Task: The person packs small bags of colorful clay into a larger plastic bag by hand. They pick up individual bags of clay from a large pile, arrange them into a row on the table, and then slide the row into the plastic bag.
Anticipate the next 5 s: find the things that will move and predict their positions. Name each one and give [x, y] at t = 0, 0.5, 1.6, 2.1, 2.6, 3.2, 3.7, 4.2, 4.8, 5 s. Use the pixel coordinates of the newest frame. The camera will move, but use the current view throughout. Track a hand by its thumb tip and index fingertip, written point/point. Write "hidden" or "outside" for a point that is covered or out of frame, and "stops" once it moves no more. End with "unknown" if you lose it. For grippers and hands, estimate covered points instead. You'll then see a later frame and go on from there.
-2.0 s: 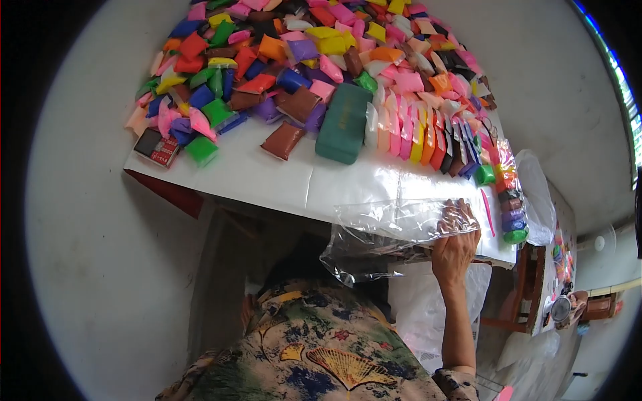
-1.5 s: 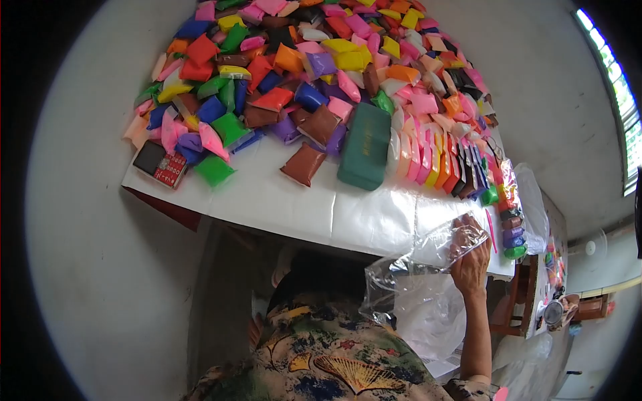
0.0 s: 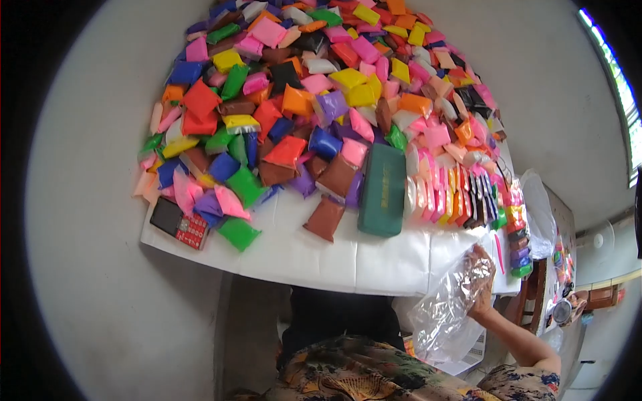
clear plastic bag: [449, 301] [446, 305] [406, 277] [417, 282] [412, 282] [412, 281] [413, 280] [411, 288] [395, 276] [397, 276]
right hand: [460, 280]/[467, 255] [461, 277]/[468, 256] [435, 277]/[458, 258] [433, 278]/[457, 260] [434, 278]/[456, 260] [434, 276]/[466, 260] [436, 277]/[459, 259] [434, 275]/[460, 256] stops

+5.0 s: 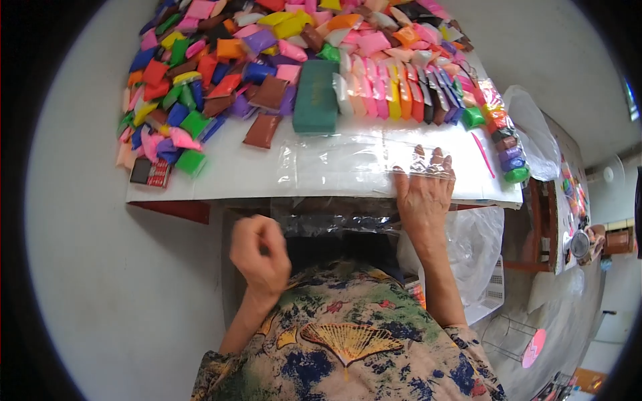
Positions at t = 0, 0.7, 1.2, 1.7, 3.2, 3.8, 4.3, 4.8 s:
clear plastic bag: [353, 180] [363, 182] [364, 183] [367, 179] [369, 180] [384, 172] [387, 165] [388, 164]
left hand: [280, 224]/[282, 223] [388, 207]/[385, 165] [396, 197]/[389, 158] [399, 196]/[405, 157] [407, 195]/[408, 152] [397, 181]/[406, 146] [398, 180]/[409, 140] [399, 180]/[404, 147]
right hand: [397, 170]/[423, 149] [399, 173]/[423, 151] [400, 172]/[423, 150] [402, 200]/[416, 172] [317, 121]/[313, 106] [466, 110]/[475, 102] [458, 103]/[468, 99] [454, 105]/[465, 98]

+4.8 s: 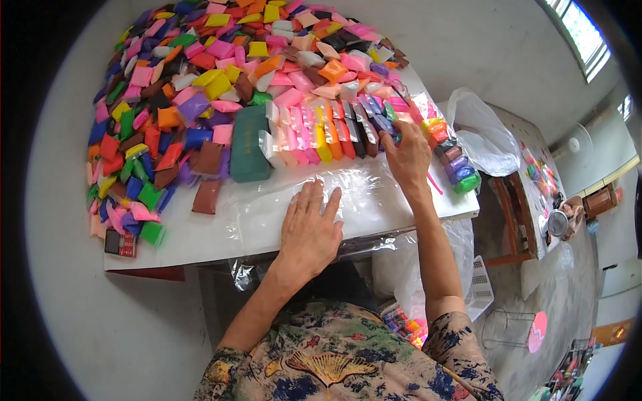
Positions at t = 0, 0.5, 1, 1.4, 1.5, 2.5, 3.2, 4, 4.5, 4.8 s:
green clay packet: [397, 136] [397, 136] [407, 135] [409, 136] [408, 137] [401, 126] [400, 126] [404, 127] [425, 141] [379, 202]
blue clay packet: [384, 128] [384, 128] [384, 128] [384, 128] [384, 128] [384, 128] [384, 128] [393, 133] [415, 150] [372, 219]
right hand: [384, 133]/[395, 122] [424, 134]/[429, 134] [404, 139]/[418, 129] [402, 149]/[424, 135] [406, 148]/[427, 134] [393, 131]/[409, 128] [395, 129]/[411, 134] [395, 134]/[410, 128] [416, 148]/[434, 142] [375, 221]/[401, 196]

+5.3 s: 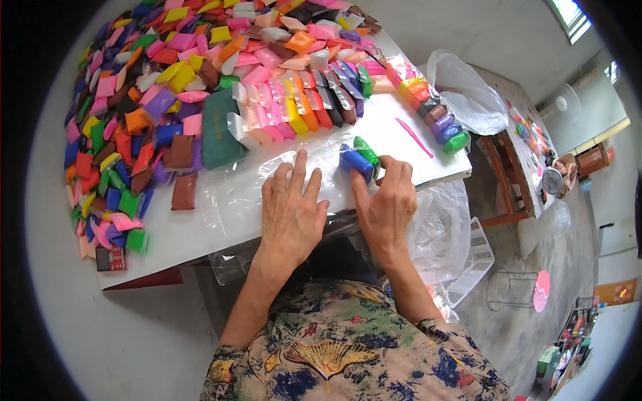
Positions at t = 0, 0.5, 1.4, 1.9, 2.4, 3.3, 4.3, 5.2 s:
clear plastic bag: [296, 195] [294, 192] [289, 190] [292, 190] [291, 189] [288, 199] [283, 202] [283, 200]
green clay packet: [366, 152] [367, 146] [365, 138] [367, 146] [365, 145] [355, 150] stops
blue clay packet: [356, 162] [355, 154] [354, 146] [355, 152] [353, 153] [345, 154] stops
purple and brown clay packets: [352, 108] [352, 108] [352, 108] [352, 108] [352, 108] [348, 99] [365, 193] [344, 176]
left hand: [321, 202]/[316, 168] [331, 200]/[327, 170] [347, 179]/[343, 153] [343, 181]/[339, 153] [349, 184]/[339, 156] [345, 187]/[339, 160] [333, 173]/[334, 148] [319, 188]/[317, 178]
right hand: [356, 175]/[380, 161] [353, 164]/[380, 157] [357, 164]/[378, 152] [358, 174]/[383, 151] [360, 176]/[383, 154] [348, 106]/[365, 94] [363, 210]/[389, 185] [339, 197]/[362, 172]

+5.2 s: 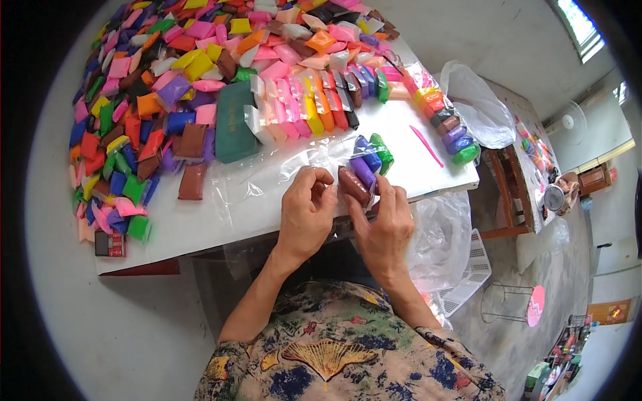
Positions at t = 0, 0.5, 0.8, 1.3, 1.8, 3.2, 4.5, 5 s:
purple and brown clay packets: [358, 179] [351, 161] stops
red and black clay packets: hidden hidden hidden [339, 113] [340, 105] [326, 173] [317, 165] [317, 165]
left hand: [333, 189]/[332, 179] [329, 186]/[332, 159] [333, 190]/[332, 160] [334, 194]/[334, 164] [338, 196]/[340, 163] [310, 194]/[308, 173] [320, 197]/[310, 169] [319, 199]/[309, 167]
right hand: [352, 199]/[378, 176] [347, 188]/[364, 177] [349, 193]/[364, 186] [328, 104]/[358, 110] [345, 108]/[357, 108] [327, 197]/[346, 183] [304, 111]/[338, 113] [316, 111]/[331, 111]

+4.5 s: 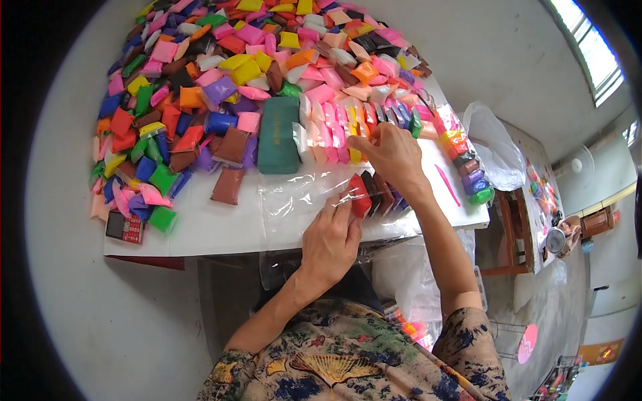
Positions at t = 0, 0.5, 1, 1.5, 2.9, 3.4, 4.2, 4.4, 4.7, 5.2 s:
yellow and orange clay packets: [358, 143] [357, 136] [371, 136] [362, 226] [337, 192] stops
two pink clay packets: [337, 147] [337, 147] [337, 147] [337, 147] [337, 147] [333, 150] [343, 135] [387, 169] [351, 227] [334, 223]
left hand: [355, 221]/[349, 194] [354, 223]/[349, 192] [352, 216]/[350, 193] [337, 217]/[335, 181] [329, 217]/[320, 195] [337, 225]/[326, 199] [324, 226]/[320, 192] [320, 229]/[311, 185] [317, 232]/[306, 180] [301, 233]/[295, 202]
right hand: [349, 139]/[377, 145] [359, 141]/[371, 143] [373, 140]/[389, 134] [361, 237]/[379, 217] [342, 226]/[350, 219] [327, 140]/[357, 145] [344, 138]/[362, 139] [374, 182]/[391, 169] [347, 237]/[357, 222] [333, 236]/[348, 219]

